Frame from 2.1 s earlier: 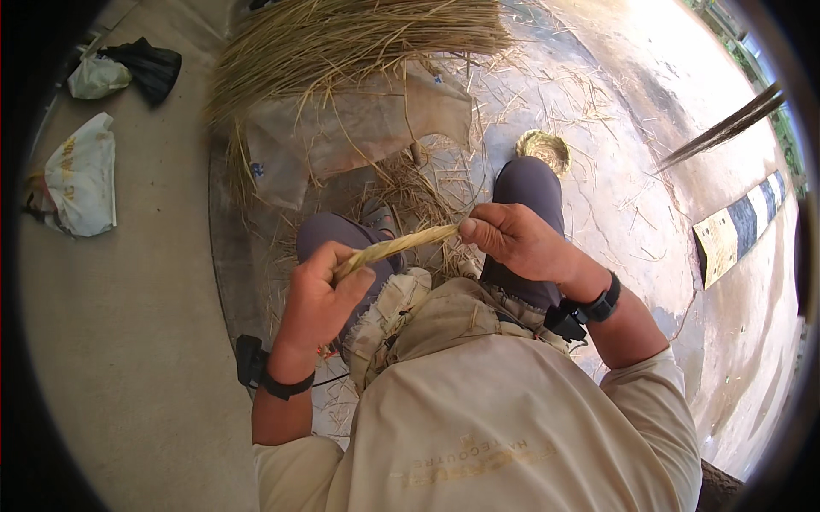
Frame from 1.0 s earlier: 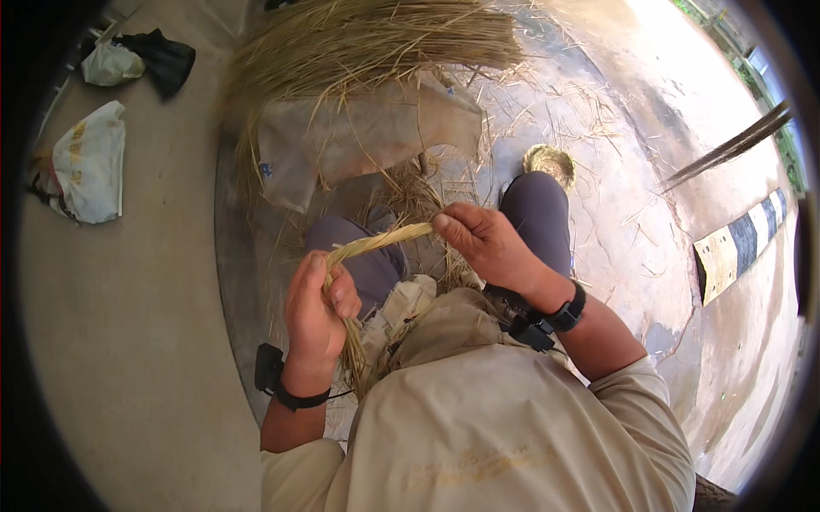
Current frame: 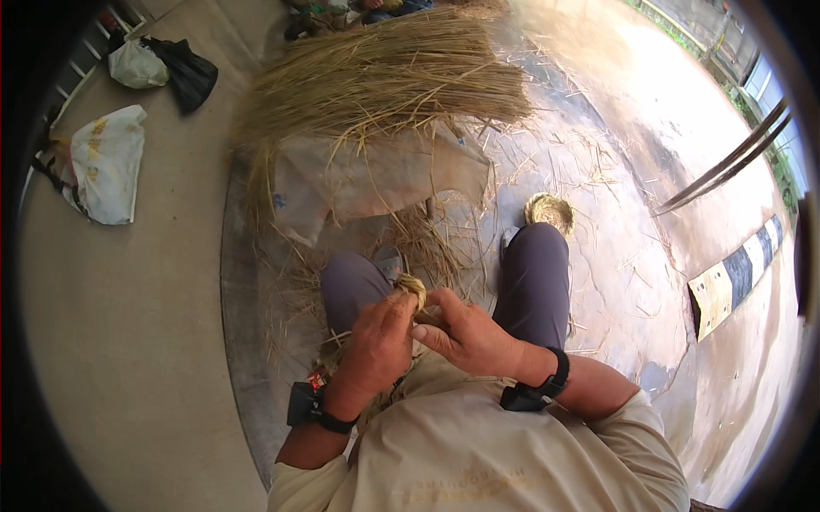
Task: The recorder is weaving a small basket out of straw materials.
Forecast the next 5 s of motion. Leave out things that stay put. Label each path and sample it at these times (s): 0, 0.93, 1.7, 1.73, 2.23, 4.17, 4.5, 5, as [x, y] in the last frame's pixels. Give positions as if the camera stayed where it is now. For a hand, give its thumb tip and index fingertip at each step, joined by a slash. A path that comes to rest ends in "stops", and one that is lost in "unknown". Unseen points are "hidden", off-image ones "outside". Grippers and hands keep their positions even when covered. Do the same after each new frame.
small twisted straw bundle: [410, 288] [428, 283] [434, 303] [434, 304] [433, 312] [427, 321] [433, 333] [427, 326]
left hand: [408, 323]/[411, 294] [424, 296]/[432, 279] [419, 312]/[427, 297] [419, 312]/[427, 296] [424, 322]/[428, 301] [430, 345]/[429, 331] [428, 344]/[433, 334] [423, 335]/[419, 324]
right hand: [417, 331]/[425, 304] [442, 306]/[444, 296] [450, 307]/[437, 318] [450, 308]/[438, 319] [457, 322]/[442, 329] [436, 332]/[448, 321] [450, 340]/[452, 322] [444, 333]/[449, 318]

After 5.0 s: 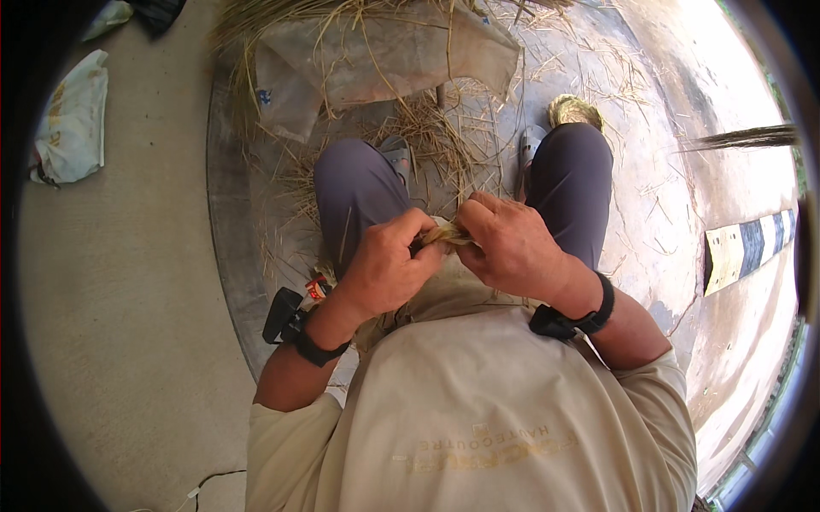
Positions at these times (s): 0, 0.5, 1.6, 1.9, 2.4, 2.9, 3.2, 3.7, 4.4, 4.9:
small twisted straw bundle: [443, 234] [424, 230] [440, 251] [435, 259] [441, 241] [444, 254] [444, 243] [444, 247] [463, 254] [507, 275]
left hand: [437, 245]/[433, 230] [414, 226]/[409, 213] [430, 260]/[426, 237] [427, 264]/[430, 242] [443, 251]/[424, 235] [445, 259]/[439, 242] [442, 250]/[433, 232] [444, 250]/[435, 234] [457, 276]/[445, 245] [457, 312]/[436, 294]
right hand: [464, 244]/[471, 226] [461, 254]/[444, 236] [455, 243]/[450, 245] [450, 253]/[452, 248] [480, 176]/[462, 181] [453, 241]/[455, 217] [463, 210]/[466, 187] [460, 218]/[463, 192] [515, 150]/[514, 182] [587, 150]/[588, 210]

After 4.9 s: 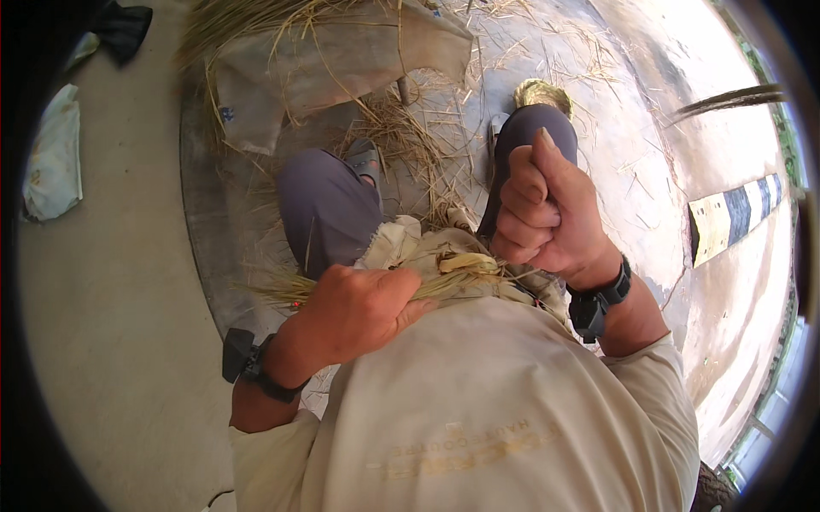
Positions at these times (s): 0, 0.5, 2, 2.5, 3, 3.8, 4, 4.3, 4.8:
small twisted straw bundle: [466, 269] [402, 263] [539, 35] [499, 145] [441, 226] [294, 210] [110, 231] [174, 252] [435, 245]
left hand: [424, 310]/[400, 295] [403, 284]/[371, 279] [486, 29]/[466, 20] [547, 186]/[562, 98] [440, 223]/[430, 209] [274, 237]/[249, 202] [73, 270]/[75, 245] [150, 281]/[145, 248] [415, 250]/[422, 248]
right hand: [539, 129]/[544, 193] [457, 291]/[437, 244] [591, 50]/[545, 62] [528, 136]/[513, 147] [452, 242]/[469, 261] [402, 186]/[404, 212] [387, 257]/[394, 262] [324, 318]/[320, 288] [430, 257]/[426, 253]

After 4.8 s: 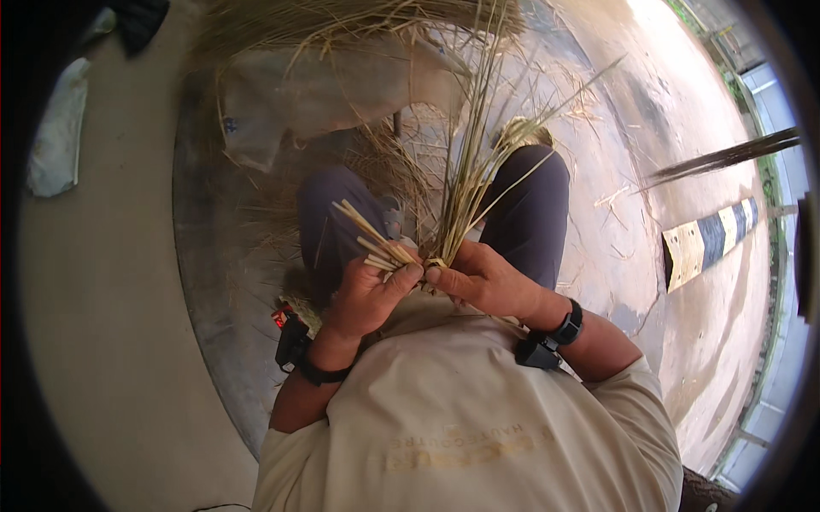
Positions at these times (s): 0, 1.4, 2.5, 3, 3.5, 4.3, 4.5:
small twisted straw bundle: [433, 264] [491, 263] [502, 238] [487, 243] [462, 242] [242, 210] [70, 265]
left hand: [416, 268]/[421, 267] [472, 267]/[469, 256] [491, 249]/[502, 213] [477, 243]/[472, 234] [470, 249]/[458, 243] [218, 228]/[218, 212] [75, 281]/[66, 273]
right hand: [430, 273]/[424, 271] [499, 278]/[498, 263] [509, 229]/[497, 242] [504, 234]/[478, 225] [469, 238]/[481, 241] [523, 305]/[523, 302] [521, 314]/[523, 310]

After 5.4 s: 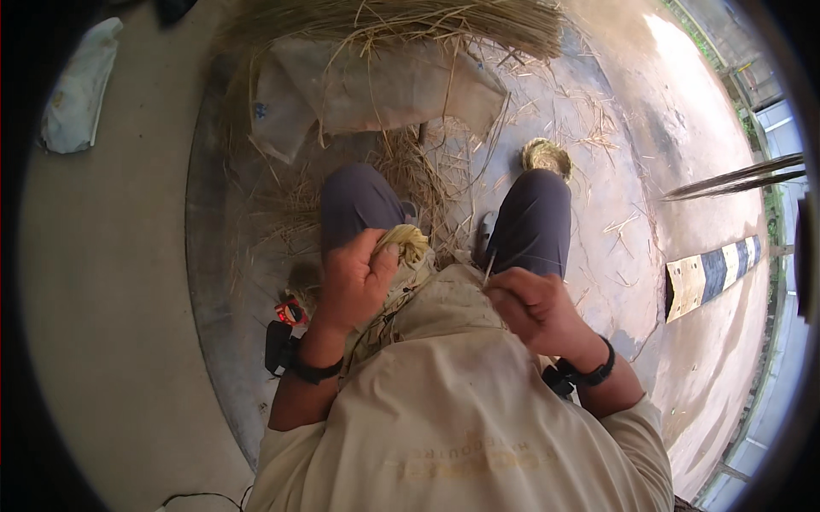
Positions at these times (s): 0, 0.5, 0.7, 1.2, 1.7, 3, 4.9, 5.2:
small twisted straw bundle: [405, 243] [415, 230] [424, 227] [417, 229] [421, 238] [400, 270] [304, 228] [276, 217]
long metal needle with thread: [489, 268] [441, 256] [441, 254] [432, 252] [423, 256] [553, 161] hidden hidden
left hand: [391, 244]/[392, 238] [406, 232]/[404, 228] [408, 231]/[405, 228] [409, 236]/[403, 228] [411, 248]/[407, 233] [388, 278]/[390, 265] [289, 233]/[305, 225] [262, 222]/[276, 217]
right hand: [496, 294]/[492, 288] [465, 280]/[461, 275] [463, 279]/[460, 273] [437, 268]/[437, 264] [430, 285]/[425, 282] [550, 199]/[530, 199] [695, 298]/[696, 305] [697, 321]/[698, 326]

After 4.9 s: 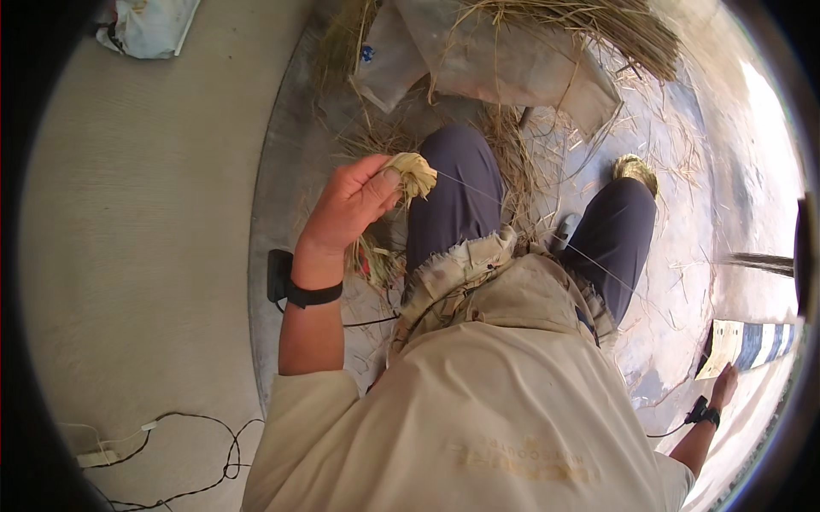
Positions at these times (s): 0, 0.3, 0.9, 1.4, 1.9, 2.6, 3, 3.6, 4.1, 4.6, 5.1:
small twisted straw bundle: [411, 174] [378, 157] [437, 142] [541, 206] [542, 272] [531, 292] [532, 297] [531, 302] [496, 236] [483, 220] [479, 217]
long metal needle with thread: hidden hidden [714, 280] [549, 248] [545, 196] [561, 227] [576, 221] [584, 188] [489, 308] [527, 311] [512, 297]
left hand: [395, 174]/[411, 171] [363, 158]/[377, 157] [424, 143]/[435, 142] [531, 212]/[530, 195] [535, 266]/[530, 261] [524, 283]/[521, 279] [524, 289]/[521, 283] [525, 294]/[521, 288] [490, 235]/[492, 240] [463, 211]/[480, 217] [468, 216]/[475, 227]
right hand: [728, 359]/[726, 366] [722, 383]/[721, 388] [712, 309]/[712, 300] [562, 266]/[568, 267] [541, 224]/[532, 231] [561, 237]/[569, 243] [567, 226]/[574, 234] [567, 201]/[576, 204] [515, 240]/[535, 236] [544, 298]/[564, 300] [536, 296]/[540, 289]

